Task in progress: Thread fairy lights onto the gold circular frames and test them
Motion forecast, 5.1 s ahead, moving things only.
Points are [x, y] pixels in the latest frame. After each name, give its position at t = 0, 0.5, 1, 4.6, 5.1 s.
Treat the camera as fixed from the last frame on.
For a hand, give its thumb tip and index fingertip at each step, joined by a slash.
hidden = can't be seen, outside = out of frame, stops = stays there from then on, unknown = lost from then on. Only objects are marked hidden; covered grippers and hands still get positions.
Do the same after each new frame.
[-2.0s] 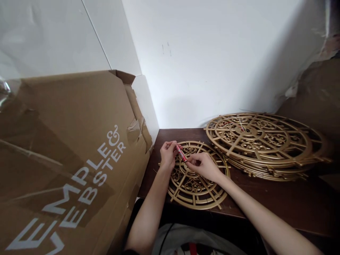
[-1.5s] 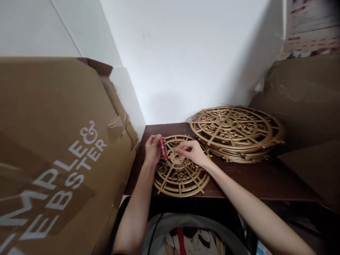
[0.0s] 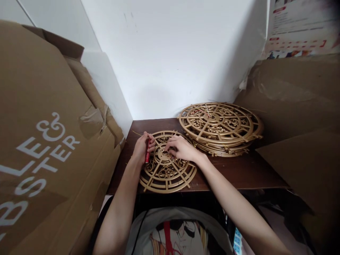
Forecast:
red cylindrical battery: [148, 150] [148, 150] [148, 154] [155, 152] [153, 154]
small fairy light with thin wires: [142, 135] [141, 136] [142, 136] [167, 145] [166, 146]
left hand: [150, 129]/[151, 139] [150, 130]/[150, 139] [149, 130]/[154, 136] [170, 146]/[167, 146] [170, 145]/[167, 146]

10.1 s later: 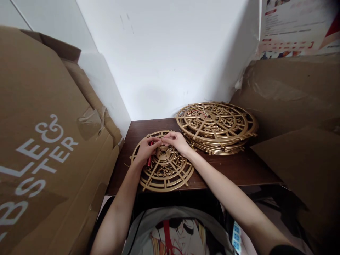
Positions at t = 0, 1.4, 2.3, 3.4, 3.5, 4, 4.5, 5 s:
red cylindrical battery: [150, 155] [150, 150] [152, 144] [153, 142] [153, 142] [153, 143] [153, 144] [152, 155]
small fairy light with thin wires: [161, 140] [157, 145] [160, 139] [161, 140] [161, 140] [161, 140] [161, 140] [160, 148]
left hand: [164, 141]/[161, 142] [155, 138]/[157, 134] [160, 139]/[159, 137] [161, 142]/[162, 137] [161, 142]/[163, 137] [162, 142]/[163, 138] [161, 142]/[161, 139] [160, 141]/[159, 140]
right hand: [161, 140]/[163, 140] [157, 149]/[158, 148] [160, 140]/[160, 139] [162, 140]/[160, 142] [162, 140]/[160, 142] [162, 140]/[160, 141] [162, 140]/[161, 140] [164, 151]/[161, 152]

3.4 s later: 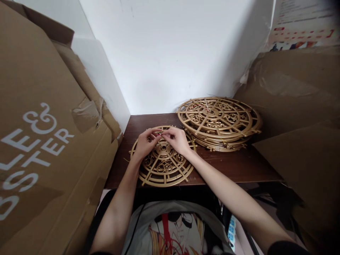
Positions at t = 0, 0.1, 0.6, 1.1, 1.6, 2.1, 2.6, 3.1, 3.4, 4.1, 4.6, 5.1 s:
red cylindrical battery: [153, 137] [153, 137] [153, 138] [153, 139] [151, 151] [155, 145] [155, 145] [156, 144] [155, 144] [155, 143] [149, 149] [150, 145]
small fairy light with thin wires: [161, 135] [161, 135] [162, 135] [161, 135] [161, 143] [157, 150] [155, 154] [153, 152] [152, 150] [162, 134] [162, 133] [162, 139]
left hand: [162, 137]/[163, 132] [162, 137]/[163, 133] [162, 137]/[163, 133] [162, 137]/[162, 134] [160, 136]/[159, 136] [162, 134]/[161, 135] [159, 135]/[159, 134] [158, 135]/[158, 134] [157, 135]/[158, 135] [161, 130]/[160, 130] [163, 134]/[164, 135] [165, 138]/[163, 139]
right hand: [163, 135]/[160, 137] [163, 136]/[160, 137] [163, 136]/[160, 136] [162, 135]/[161, 135] [165, 146]/[161, 147] [159, 152]/[157, 152] [155, 157]/[158, 158] [155, 153]/[162, 156] [156, 154]/[159, 155] [162, 136]/[163, 139] [162, 134]/[163, 133] [164, 142]/[164, 140]

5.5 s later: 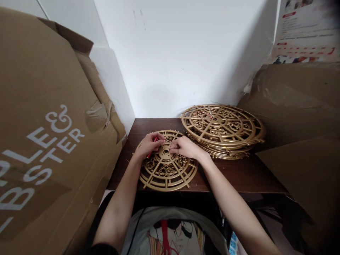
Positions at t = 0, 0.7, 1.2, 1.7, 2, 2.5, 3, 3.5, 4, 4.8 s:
small fairy light with thin wires: [168, 145] [166, 135] [165, 134] [166, 134] [166, 136] [166, 140] [163, 137] [166, 133] stops
left hand: [165, 142]/[164, 141] [161, 139]/[160, 138] [162, 138]/[164, 133] [165, 137]/[167, 138] [166, 138]/[166, 137] [167, 139]/[167, 139] [159, 131]/[159, 131] [165, 134]/[163, 133] [167, 136]/[165, 135] [168, 136]/[165, 134]
right hand: [171, 151]/[173, 153] [168, 137]/[166, 142] [164, 142]/[167, 136] [164, 138]/[167, 138] [164, 139]/[167, 139] [162, 143]/[166, 144] [164, 141]/[167, 143] [167, 135]/[168, 136] [166, 135]/[167, 138] [168, 133]/[169, 136]

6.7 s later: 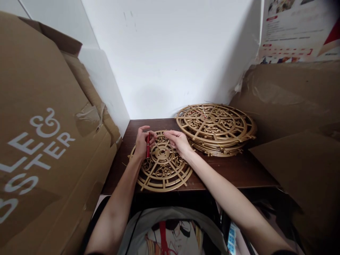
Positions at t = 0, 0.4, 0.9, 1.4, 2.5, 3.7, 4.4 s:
red cylindrical battery: [148, 146] [153, 147] [156, 148] [157, 148] [149, 141] [146, 141] [145, 142]
small fairy light with thin wires: [163, 132] [162, 132] [163, 134] [164, 134] [164, 137] [151, 151] [149, 151]
left hand: [151, 133]/[149, 128] [160, 133]/[153, 130] [163, 136]/[159, 135] [164, 136]/[161, 134] [151, 129]/[149, 129] [145, 130]/[143, 131] [143, 131]/[141, 133]
right hand: [164, 134]/[164, 135] [165, 132]/[166, 134] [164, 134]/[165, 137] [164, 134]/[165, 137] [165, 136]/[165, 142] [151, 153]/[151, 154] [151, 153]/[151, 154]

